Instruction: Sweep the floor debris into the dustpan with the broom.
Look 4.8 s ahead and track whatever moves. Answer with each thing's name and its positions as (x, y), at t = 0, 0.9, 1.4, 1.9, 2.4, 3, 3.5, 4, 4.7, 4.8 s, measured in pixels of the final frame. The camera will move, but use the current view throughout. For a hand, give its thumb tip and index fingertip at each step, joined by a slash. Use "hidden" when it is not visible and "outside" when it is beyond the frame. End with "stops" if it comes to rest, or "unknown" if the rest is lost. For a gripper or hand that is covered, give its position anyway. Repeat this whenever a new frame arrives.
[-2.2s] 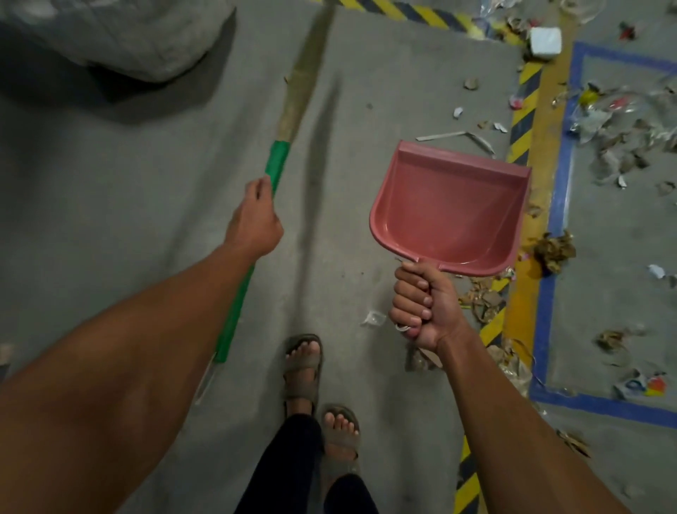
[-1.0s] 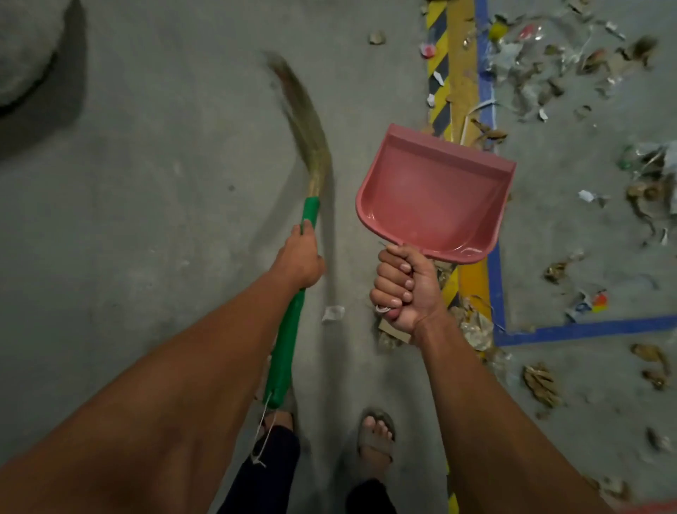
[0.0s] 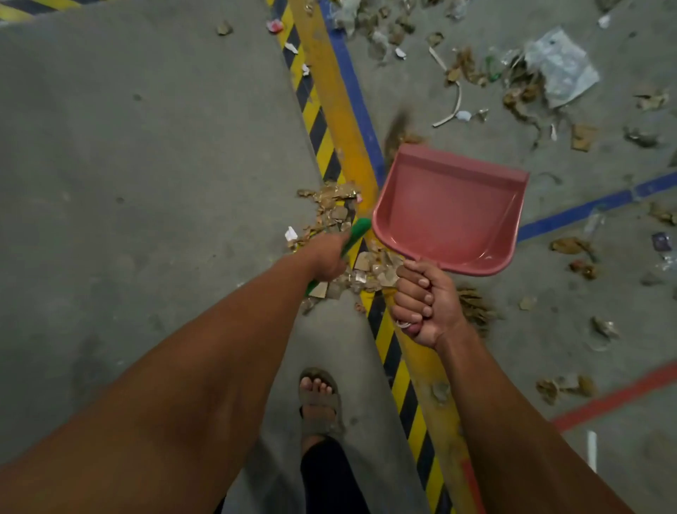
grass broom with green handle: (360, 228) (347, 282) (205, 344) (322, 373) (261, 389) (446, 357) (393, 370) (426, 360) (504, 403) (481, 396)
pink plastic dustpan: (452, 211) (458, 287) (426, 345) (468, 411) (521, 428) (619, 421) (618, 433) (661, 451) outside outside
square cardboard piece: (320, 287) (320, 287) (320, 287) (366, 296) (598, 281) stops
pile of brown paper and wrapper scraps: (344, 228) (365, 303) (321, 377) (328, 400) (393, 393) (476, 394) outside stops
left hand: (338, 261)/(346, 233) (327, 327)/(329, 283) (228, 405)/(197, 363) (297, 424)/(303, 375) (281, 432)/(258, 406) (422, 407)/(423, 361) (405, 413)/(385, 388) (412, 426)/(406, 369) (481, 456)/(481, 397) (464, 451)/(459, 392)
right hand: (399, 267)/(423, 284) (404, 341)/(429, 363) (368, 401)/(395, 433) (401, 468)/(431, 493) (449, 471)/(478, 509) (536, 459)/(567, 494) (536, 467)/(568, 505) (565, 479)/outside (583, 512)/outside (584, 513)/outside

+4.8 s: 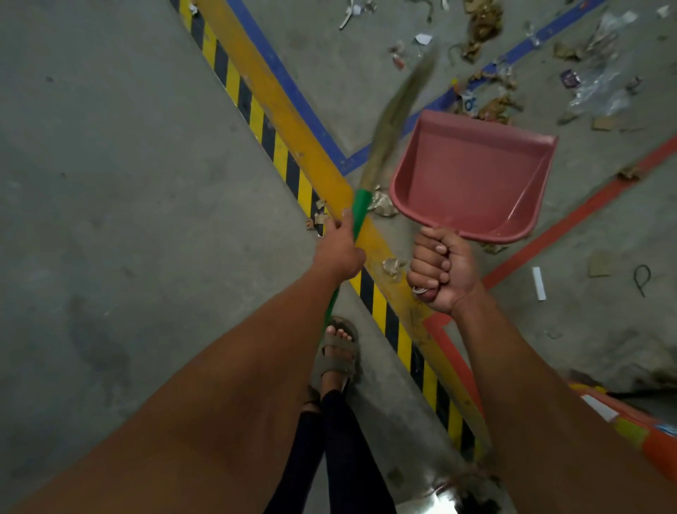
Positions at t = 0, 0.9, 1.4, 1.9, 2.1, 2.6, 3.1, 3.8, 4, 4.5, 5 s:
grass broom with green handle: (361, 205) (401, 217) (353, 255) (332, 194) (264, 212) (341, 183) (203, 178) (184, 86) (121, 107) (246, 103) (117, 78)
pink plastic dustpan: (474, 177) (526, 185) (498, 193) (476, 152) (451, 141) (405, 118) (332, 61) outside outside outside outside
left hand: (357, 252)/(346, 210) (402, 267)/(390, 232) (363, 278)/(352, 275) (327, 245)/(315, 211) (286, 251)/(260, 235) (327, 217)/(326, 190) (242, 194)/(209, 192) (199, 140)/(177, 105) (165, 134)/(128, 125) (229, 133)/(237, 109) (150, 104)/(131, 103)
right hand: (417, 235)/(440, 251) (458, 234)/(480, 254) (438, 244)/(461, 262) (420, 212)/(442, 228) (400, 203)/(423, 217) (370, 182)/(393, 192) (309, 136)/(333, 142) (239, 61)/(254, 60) (217, 54)/(235, 56) (221, 62)/(239, 65) (202, 35)/(223, 40)

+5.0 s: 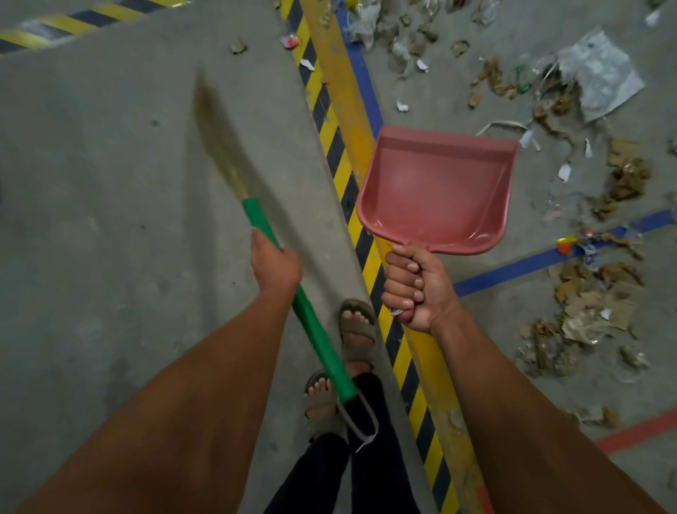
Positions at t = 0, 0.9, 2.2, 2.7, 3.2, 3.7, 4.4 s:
grass broom with green handle: (255, 213) (400, 169) (496, 278) (559, 407) (481, 458) (564, 494) outside
pink plastic dustpan: (438, 191) (534, 136) outside outside outside outside outside
pile of brown paper and wrapper scraps: (582, 313) (582, 313) (582, 313) (582, 313) (582, 313) (597, 317) (584, 304)
left hand: (282, 250)/(259, 236) (386, 220)/(384, 186) (473, 287)/(468, 274) (537, 406)/(518, 394) (472, 454)/(462, 439) (538, 500)/(528, 478) outside/(502, 502)
right hand: (389, 252)/(415, 268) (471, 191)/(494, 209) (586, 462)/(599, 503) outside outside outside outside

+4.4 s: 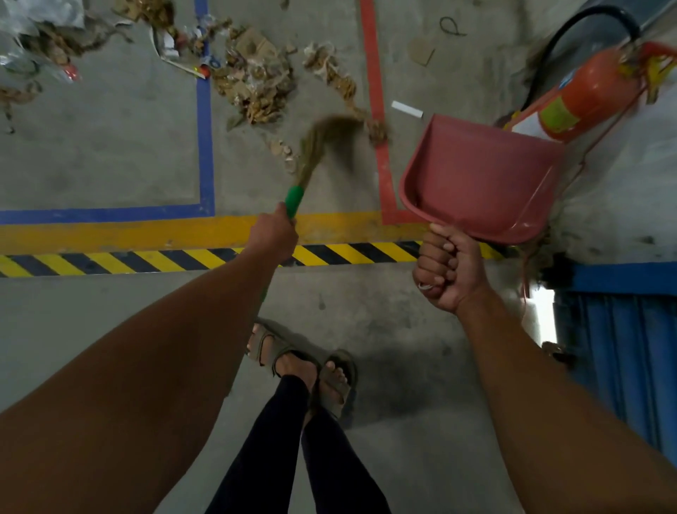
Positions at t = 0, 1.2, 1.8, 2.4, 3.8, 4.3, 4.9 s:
grass broom with green handle: (294, 198) (347, 151) (349, 83) (396, 98) (396, 75) (418, 64) (398, 52)
pink plastic dustpan: (483, 180) (513, 109) (451, 110) (462, 100) (509, 45) (515, 37) (502, 23)
left hand: (289, 220)/(283, 217) (319, 194)/(336, 160) (332, 121)/(339, 94) (374, 119)/(394, 99) (382, 98)/(386, 82) (387, 95)/(408, 69) (380, 77)/(387, 58)
right hand: (428, 230)/(448, 249) (449, 161)/(469, 179) (407, 165)/(427, 176) (424, 145)/(442, 162) (468, 102)/(490, 110) (475, 93)/(497, 102) (466, 80)/(486, 89)

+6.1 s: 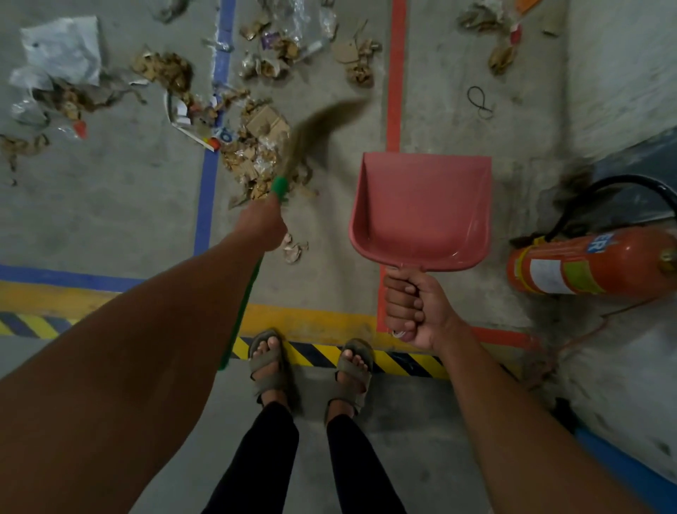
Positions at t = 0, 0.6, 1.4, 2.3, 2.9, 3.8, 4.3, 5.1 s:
grass broom with green handle: (279, 189) (207, 268) (193, 210) (155, 187) (124, 103) (227, 126) (199, 82) (272, 73)
pink plastic dustpan: (422, 211) (353, 189) (291, 142) (243, 132) (241, 119) (275, 47) outside outside
square cardboard piece: (269, 124) (269, 124) (269, 124) (269, 124) (256, 30) outside stops
pile of brown paper and wrapper scraps: (262, 157) (262, 157) (262, 157) (207, 65) (217, 57) (218, 39) outside outside
left hand: (271, 217)/(275, 199) (180, 264)/(200, 255) (167, 225)/(181, 209) (135, 215)/(141, 194) (121, 137)/(118, 115) (233, 147)/(233, 148) (216, 129)/(195, 108) (279, 103)/(272, 96)
right hand: (387, 278)/(412, 290) (314, 256)/(336, 273) (265, 219)/(280, 231) (226, 210)/(240, 222) (226, 199)/(239, 208) (270, 128)/(290, 129) (295, 80)/(317, 79) (329, 80)/(353, 79)

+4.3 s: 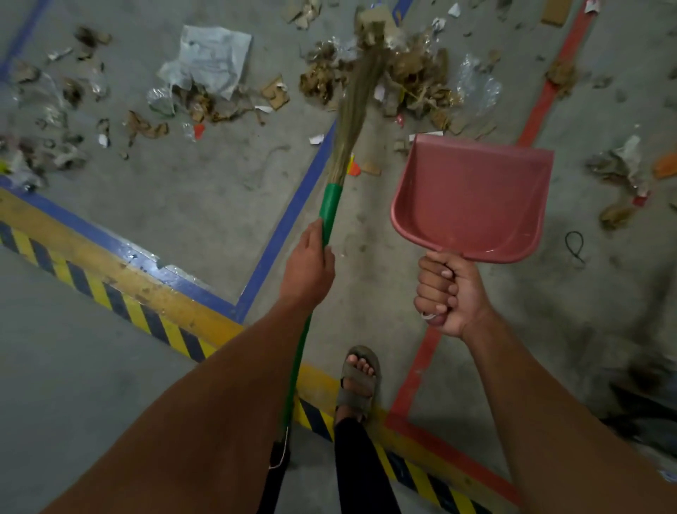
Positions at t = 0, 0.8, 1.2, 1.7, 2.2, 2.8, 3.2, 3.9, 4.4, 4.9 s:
grass broom with green handle: (331, 199) (398, 208) (404, 235) (355, 206) (399, 276) (371, 226) (331, 240) (431, 303) (428, 226) (508, 345)
pink plastic dustpan: (472, 198) (505, 212) (546, 220) (549, 271) (582, 278) (611, 341) (559, 310) (669, 328) outside outside
left hand: (328, 247)/(317, 217) (393, 241)/(388, 224) (389, 266)/(389, 236) (350, 229)/(342, 224) (378, 296)/(383, 270) (361, 252)/(355, 228) (322, 257)/(315, 251) (409, 312)/(414, 292) (417, 252)/(410, 239) (486, 348)/(499, 334)
right hand: (424, 257)/(447, 275) (455, 269)/(480, 287) (481, 273)/(505, 295) (483, 316)/(505, 341) (499, 322)/(524, 352) (521, 370)/(540, 400) (485, 347)/(506, 376) (557, 348)/(579, 382) (579, 377)/(598, 412) (673, 392)/outside

